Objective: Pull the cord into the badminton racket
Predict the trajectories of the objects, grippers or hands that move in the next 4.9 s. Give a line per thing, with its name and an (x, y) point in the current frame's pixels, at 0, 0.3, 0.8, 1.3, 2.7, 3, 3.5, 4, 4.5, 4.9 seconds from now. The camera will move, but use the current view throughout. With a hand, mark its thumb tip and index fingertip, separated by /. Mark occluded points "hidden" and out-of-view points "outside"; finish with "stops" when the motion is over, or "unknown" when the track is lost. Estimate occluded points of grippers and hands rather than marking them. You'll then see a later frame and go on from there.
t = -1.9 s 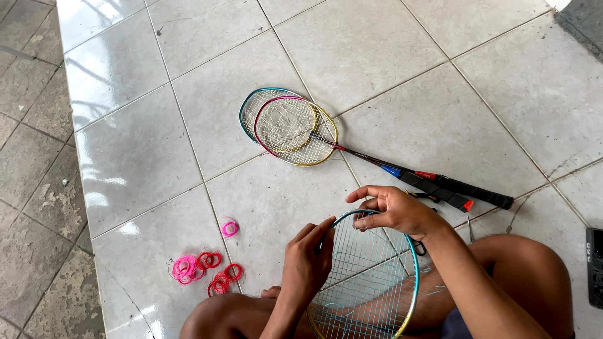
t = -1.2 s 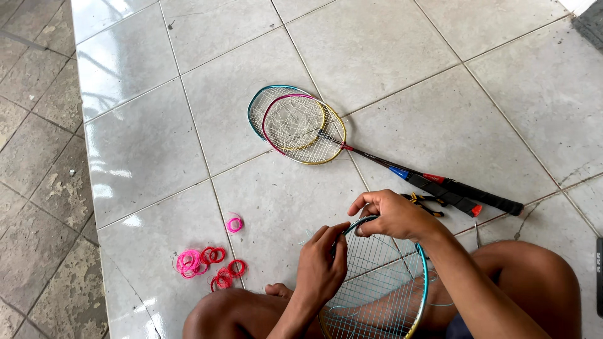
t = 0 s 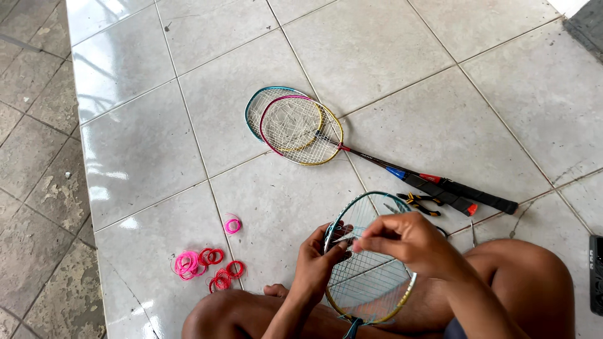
teal and yellow badminton racket with blue strings: (371, 259) (375, 261) (378, 263) (331, 269) (299, 272) (300, 272) (297, 273) (289, 270) (300, 273) (285, 273)
thin light blue cord: (369, 259) (369, 254) (365, 253) (339, 253) (343, 240) (345, 243) (333, 242) (366, 220) (352, 247) (371, 219)
left hand: (346, 241)/(346, 225) (348, 246)/(346, 227) (350, 251)/(349, 225) (314, 204)/(316, 188) (260, 206)/(256, 223) (263, 206)/(256, 223) (258, 207)/(253, 223) (251, 207)/(246, 223) (264, 206)/(257, 221) (243, 211)/(239, 229)
right hand: (359, 244)/(359, 247) (360, 225)/(358, 217) (353, 227)/(354, 227) (351, 248)/(347, 251) (381, 232)/(364, 210) (376, 234)/(366, 229) (384, 227)/(374, 200) (437, 195)/(426, 182) (364, 240)/(348, 219) (459, 166)/(452, 162)

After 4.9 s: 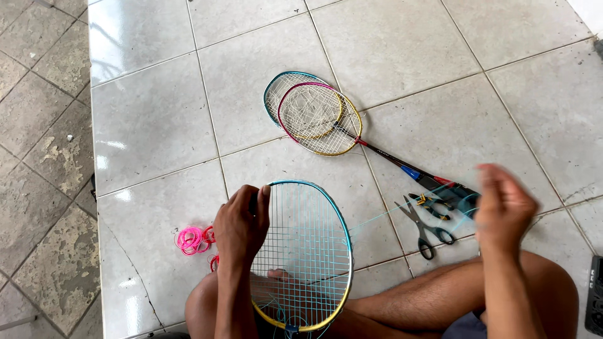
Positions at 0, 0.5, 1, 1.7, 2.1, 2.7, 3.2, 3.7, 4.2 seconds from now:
teal and yellow badminton racket with blue strings: (301, 256) (316, 259) (311, 260) (325, 265) (355, 276) (357, 277) (356, 275) (323, 262) (325, 262)
thin light blue cord: (388, 214) (361, 247) (362, 240) (398, 219) (371, 244) (363, 242) (370, 243) (392, 259) (395, 260)
left hand: (265, 189)/(258, 208) (290, 188)/(281, 204) (285, 193)/(268, 211) (308, 203)/(304, 188) (361, 230)/(359, 216) (347, 221)/(347, 224) (342, 218)/(344, 217) (304, 203)/(298, 188) (307, 203)/(301, 187)
right hand: (487, 171)/(480, 166) (371, 242)/(362, 216) (385, 236)/(422, 243) (492, 186)/(439, 165) (406, 214)/(370, 183) (358, 225)/(358, 223) (365, 223)/(364, 223) (395, 237)/(392, 242) (391, 236)/(387, 239)

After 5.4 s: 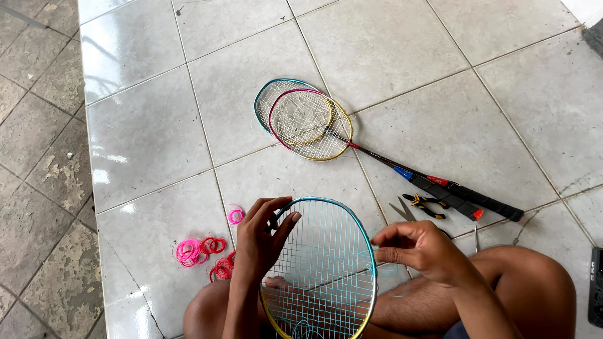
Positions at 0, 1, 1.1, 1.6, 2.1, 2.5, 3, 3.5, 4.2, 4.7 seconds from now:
teal and yellow badminton racket with blue strings: (318, 272) (319, 268) (321, 268) (324, 269) (326, 269) (334, 271) (345, 274) (357, 280) (369, 284) (371, 285)
thin light blue cord: (379, 261) (363, 252) (365, 253) (369, 253) (362, 248) (362, 232) (369, 234) (378, 246) (382, 247) (374, 249)
left hand: (297, 216)/(291, 200) (289, 216)/(287, 210) (291, 215)/(288, 210) (294, 216)/(291, 209) (298, 216)/(298, 212) (307, 219)/(308, 215) (317, 223)/(320, 215) (336, 227)/(337, 219) (342, 230)/(345, 221) (347, 234)/(351, 226)
right hand: (376, 258)/(373, 244) (361, 239)/(360, 227) (363, 240)/(363, 229) (370, 247)/(365, 230) (362, 240)/(363, 229) (368, 246)/(365, 220) (373, 239)/(369, 211) (374, 232)/(368, 209) (376, 225)/(366, 203) (369, 228)/(360, 208)

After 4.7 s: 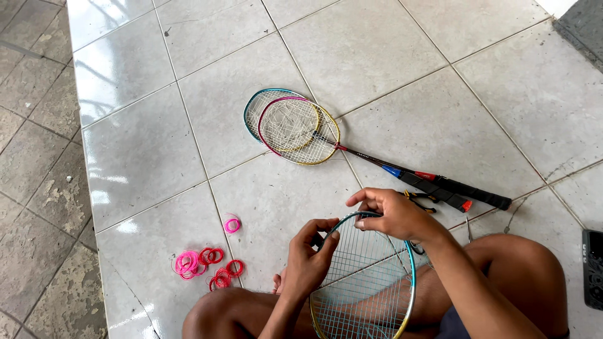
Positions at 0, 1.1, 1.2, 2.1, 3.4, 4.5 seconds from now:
teal and yellow badminton racket with blue strings: (362, 282) (369, 282) (367, 282) (367, 257) stops
right hand: (357, 226)/(347, 207) (350, 240)/(336, 224) (339, 237)/(333, 229) (357, 216)/(358, 218) (345, 225)/(346, 221) (345, 227)/(347, 223)

